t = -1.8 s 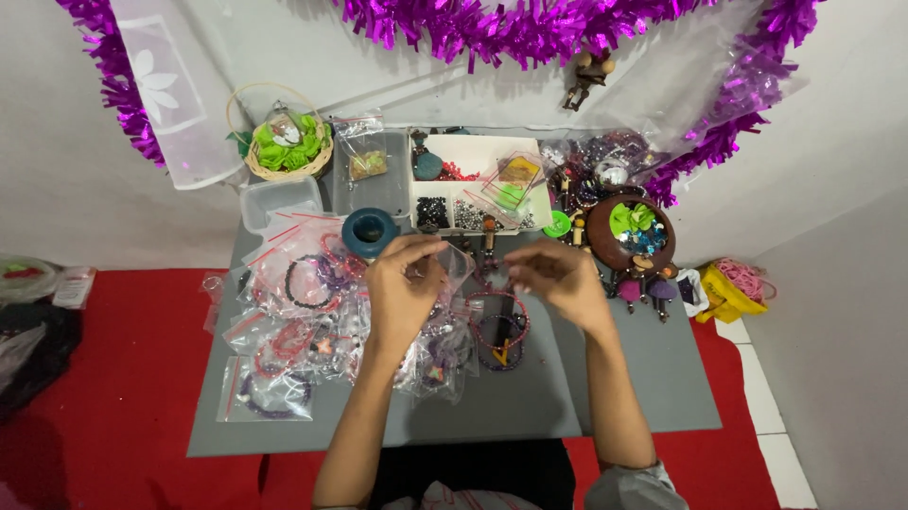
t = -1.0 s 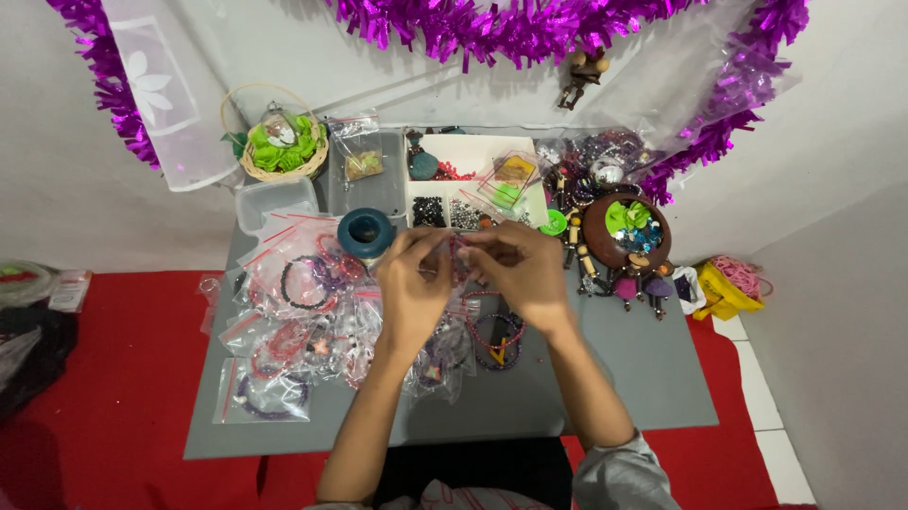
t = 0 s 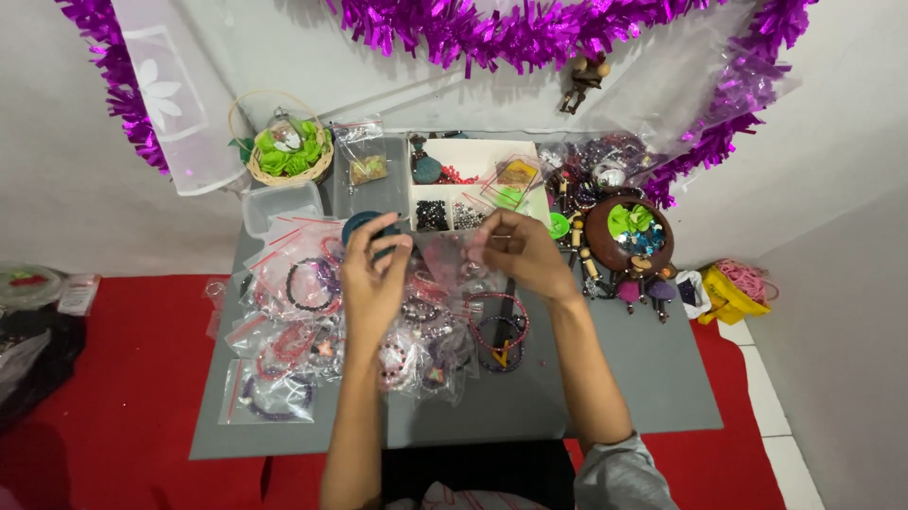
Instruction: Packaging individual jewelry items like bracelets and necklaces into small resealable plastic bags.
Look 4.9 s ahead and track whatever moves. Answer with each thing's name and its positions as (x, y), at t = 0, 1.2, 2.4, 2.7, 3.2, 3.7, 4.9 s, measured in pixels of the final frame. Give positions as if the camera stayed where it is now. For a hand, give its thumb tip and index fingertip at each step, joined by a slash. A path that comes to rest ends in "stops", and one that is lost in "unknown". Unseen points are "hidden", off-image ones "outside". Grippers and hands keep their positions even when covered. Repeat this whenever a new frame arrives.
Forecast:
clear zip bag with red seal: (457, 261) (494, 253) (477, 260) (467, 262) (460, 261) (467, 246) (473, 255)
pink bead bracelet: hidden (443, 269) (459, 266) (460, 266) (452, 271) (462, 256) (477, 269)
left hand: (407, 246)/(395, 220) (450, 261)/(446, 249) (459, 268)/(449, 259) (449, 265)/(427, 246) (436, 254)/(439, 246) (431, 250)/(452, 232) (460, 255)/(433, 231)
right hand: (478, 258)/(477, 242) (475, 264)/(476, 245) (467, 273)/(465, 258) (476, 267)/(469, 250) (502, 239)/(496, 226) (502, 216)/(506, 210) (502, 231)/(504, 226)

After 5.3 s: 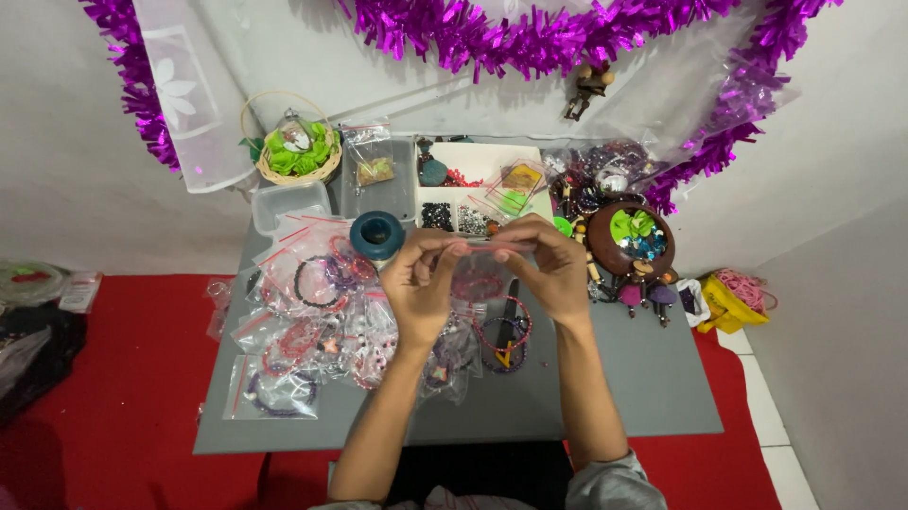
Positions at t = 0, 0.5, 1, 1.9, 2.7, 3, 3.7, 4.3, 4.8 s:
clear zip bag with red seal: (480, 272) (477, 276) (479, 277) (474, 271) (469, 271) (412, 260) (399, 273) hidden hidden
pink bead bracelet: (480, 280) (477, 283) (479, 283) (471, 281) (461, 284) (415, 283) hidden hidden hidden
bagged dark purple charm bracelet: (454, 346) (454, 346) (454, 346) (454, 346) (454, 346) (454, 346) (454, 341) (486, 288) (413, 283)
left hand: (464, 245)/(460, 244) (469, 249)/(463, 246) (475, 251)/(471, 251) (456, 246)/(456, 249) (445, 241)/(448, 251) (399, 243)/(394, 242) (384, 235)/(359, 219) (474, 306)/(465, 256) (399, 298)/(382, 276)
right hand: (491, 254)/(495, 238) (484, 254)/(487, 251) (482, 253)/(482, 252) (498, 243)/(499, 241) (500, 255)/(496, 251) (499, 273)/(498, 264) (467, 310)/(467, 307) (518, 259)/(519, 261) (494, 308)/(498, 313)

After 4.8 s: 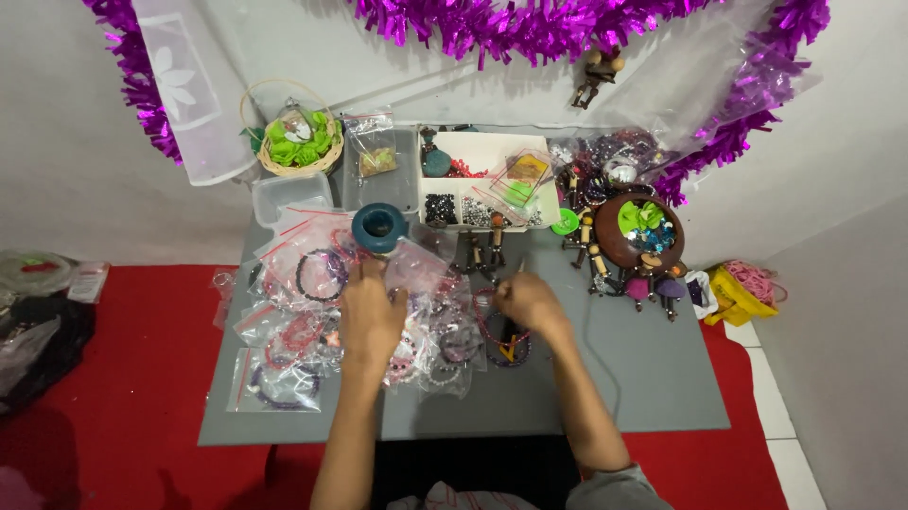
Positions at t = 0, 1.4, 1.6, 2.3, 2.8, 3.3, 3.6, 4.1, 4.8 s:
bagged black bead bracelet: (458, 340) (484, 266) (466, 271) (396, 296) (397, 290) (403, 309) stops
bagged red bead bracelet: hidden hidden hidden hidden hidden (488, 289) (490, 272) (468, 265) (387, 280)
bagged bead bracelet with pink charm: hidden (449, 336) (449, 336) (449, 336) (449, 336) (449, 336) (449, 336) (449, 336) (469, 342)
red bead necklace: (505, 320) (520, 243) (506, 230) (494, 286) stops
left hand: (401, 291)/(384, 268) (470, 264)/(467, 261) (459, 262)/(451, 258) (389, 293)/(366, 275) (409, 298)/(383, 277) (421, 310)/(409, 293) (462, 289)/(447, 266) (452, 264)/(453, 253) (383, 284)/(362, 248)
right hand: (497, 300)/(501, 306) (533, 214)/(534, 214) (495, 242)/(507, 216) (506, 258)/(504, 244) (475, 303)/(484, 309) (490, 270)/(495, 266) (526, 248)/(531, 250) (501, 260)/(501, 241) (478, 338)/(479, 335)

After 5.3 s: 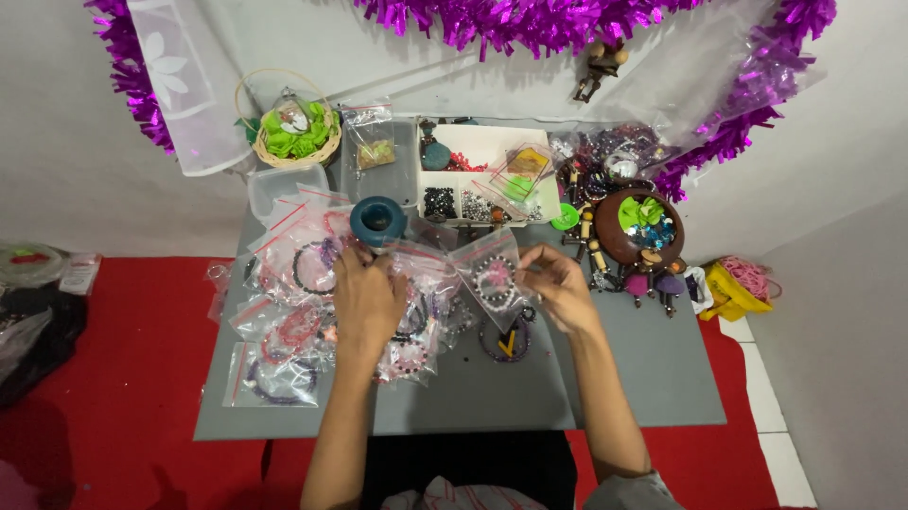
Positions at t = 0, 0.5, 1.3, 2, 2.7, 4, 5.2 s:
bagged bead bracelet with pink charm: (492, 278) (438, 271) (409, 287) hidden hidden hidden hidden
bagged black-and-white bead bracelet: (315, 266) (312, 247) (312, 231) (328, 257) (342, 257) (362, 283) (387, 276)
bagged purple and pink bracelets: (333, 254) (333, 250) (334, 230) (368, 282) (374, 300) hidden hidden
left hand: (401, 279)/(388, 266) (351, 251)/(315, 237) (329, 231)/(302, 229) (362, 286)/(348, 252) (315, 262)/(280, 247) (344, 276)/(324, 238) (395, 276)/(388, 256)
right hand: (515, 277)/(520, 267) (452, 292)/(461, 259) (388, 308)/(402, 270) (381, 347)/(403, 274) (381, 332)/(384, 288) (387, 331)/(394, 282) (388, 340)/(390, 282)

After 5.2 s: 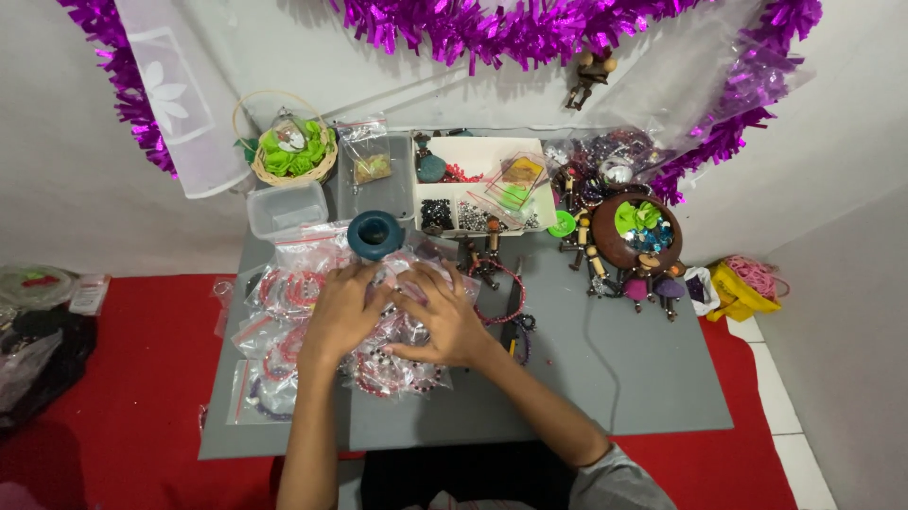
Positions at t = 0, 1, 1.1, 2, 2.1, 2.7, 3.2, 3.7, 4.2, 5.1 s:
bagged black-and-white bead bracelet: (383, 288) (387, 296) (387, 296) (385, 301) (386, 302) (398, 288) (439, 258) (405, 305) (406, 308) (410, 293)
left hand: (391, 288)/(385, 268) (394, 309)/(367, 275) (398, 308)/(369, 275) (402, 317)/(373, 284) (401, 317)/(374, 283) (401, 346)/(364, 273) (394, 329)/(366, 283) (412, 355)/(357, 263) (393, 357)/(367, 264) (364, 347)/(360, 306)
right hand: (385, 351)/(386, 294) (445, 300)/(449, 257) (436, 299)/(441, 258) (425, 282)/(432, 253) (427, 281)/(430, 252) (445, 257)/(441, 248) (490, 219)/(494, 212) (436, 264)/(438, 252) (435, 265)/(436, 259) (459, 240)/(458, 231)

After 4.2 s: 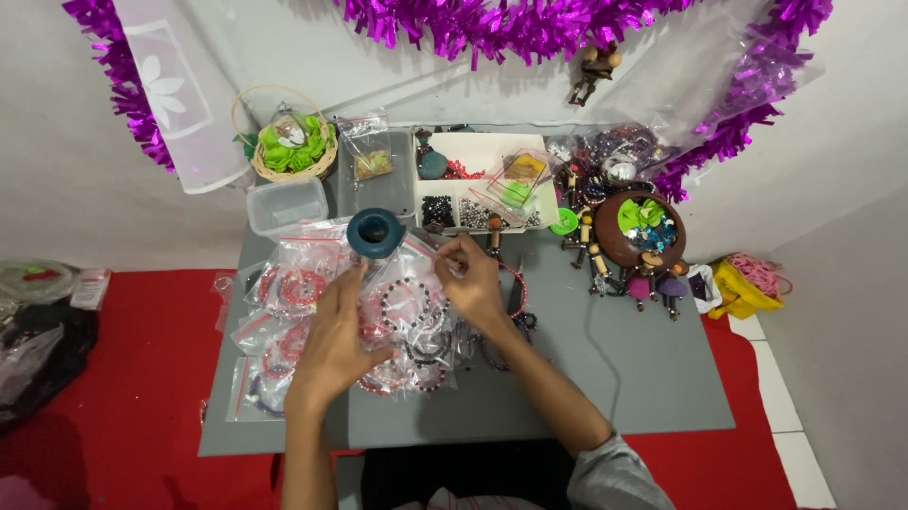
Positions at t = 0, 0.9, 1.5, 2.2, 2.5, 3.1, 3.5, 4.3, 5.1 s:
bagged black-and-white bead bracelet: (407, 305) (410, 291) (397, 299) (376, 298) stops
red bead necklace: (511, 290) (511, 290) (511, 290) (511, 290) (511, 290) (491, 293) (490, 281) (465, 270) (458, 282)
left hand: (394, 354)/(367, 260) (365, 344)/(360, 302) (412, 359)/(370, 278) (429, 347)/(401, 307) (424, 342)/(401, 311) (403, 324)/(388, 304) (405, 326)/(392, 308) (452, 274)/(453, 252) (465, 284)/(467, 256)
right hand: (436, 261)/(437, 255) (460, 237)/(459, 227) (426, 263)/(432, 257) (509, 227)/(505, 222) (496, 264)/(488, 250) (492, 267)/(487, 262) (498, 255)/(498, 249) (521, 255)/(524, 247) (494, 264)/(488, 261)

